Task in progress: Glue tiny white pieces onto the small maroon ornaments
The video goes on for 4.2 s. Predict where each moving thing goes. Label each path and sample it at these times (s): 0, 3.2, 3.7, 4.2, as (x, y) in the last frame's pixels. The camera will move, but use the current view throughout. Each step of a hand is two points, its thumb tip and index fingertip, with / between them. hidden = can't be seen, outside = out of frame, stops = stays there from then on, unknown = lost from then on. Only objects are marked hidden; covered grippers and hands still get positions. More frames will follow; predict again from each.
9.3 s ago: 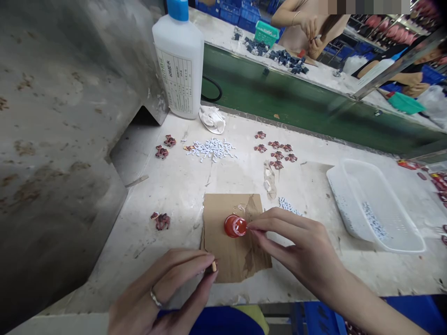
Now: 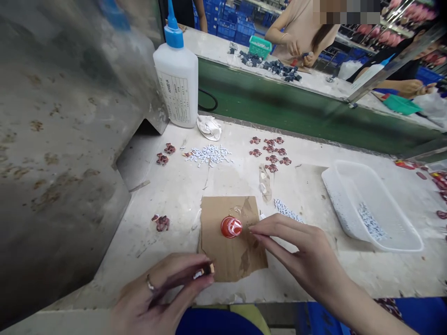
small maroon ornament: (206, 270) (284, 146) stops
right hand: (258, 236)/(249, 235) (289, 229)/(283, 228) (289, 244)/(280, 238) (278, 238)/(272, 242)

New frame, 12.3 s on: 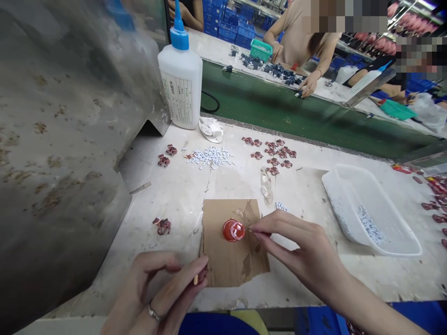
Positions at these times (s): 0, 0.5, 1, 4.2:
small maroon ornament: hidden hidden (228, 270) (258, 136)
tiny white piece: (249, 230) (243, 231) (234, 267) hidden
right hand: (260, 234)/(251, 234) (254, 234)/(244, 237) (245, 270)/(239, 278) (259, 238)/(248, 240)

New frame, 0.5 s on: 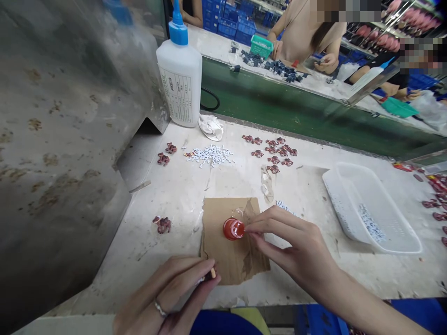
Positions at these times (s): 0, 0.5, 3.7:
small maroon ornament: hidden (229, 269) (259, 133)
tiny white piece: (244, 230) (235, 266) hidden
right hand: (255, 233)/(245, 235) (246, 269)/(240, 277) (260, 237)/(248, 239)

